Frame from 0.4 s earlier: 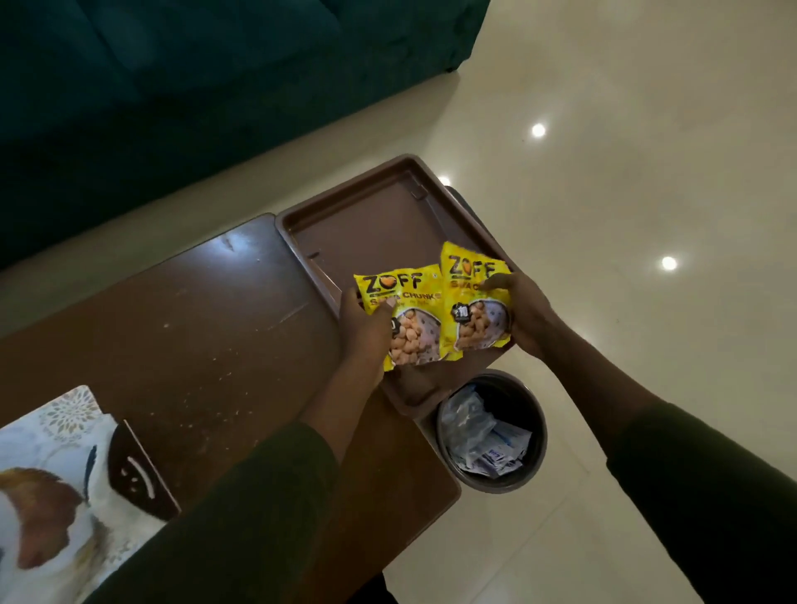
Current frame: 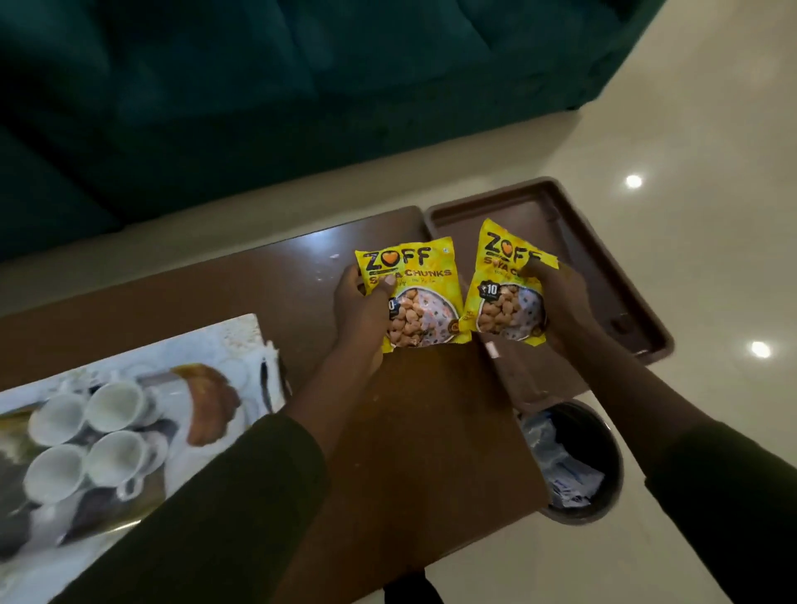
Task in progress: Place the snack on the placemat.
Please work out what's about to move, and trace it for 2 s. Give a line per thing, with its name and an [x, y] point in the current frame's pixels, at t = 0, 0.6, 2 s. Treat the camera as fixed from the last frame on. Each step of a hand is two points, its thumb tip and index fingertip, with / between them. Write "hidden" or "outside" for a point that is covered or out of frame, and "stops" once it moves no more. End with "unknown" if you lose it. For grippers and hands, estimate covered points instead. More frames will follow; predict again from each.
yellow Zoff soya chunks packet: [412, 295] [39, 326] [1, 472]
yellow Zoff soya chunks packet: [508, 285] [211, 270] [203, 420]
left hand: [389, 276]/[385, 268] outside outside
right hand: [517, 267]/[509, 268] [203, 240]/[245, 232] [194, 404]/[222, 377]

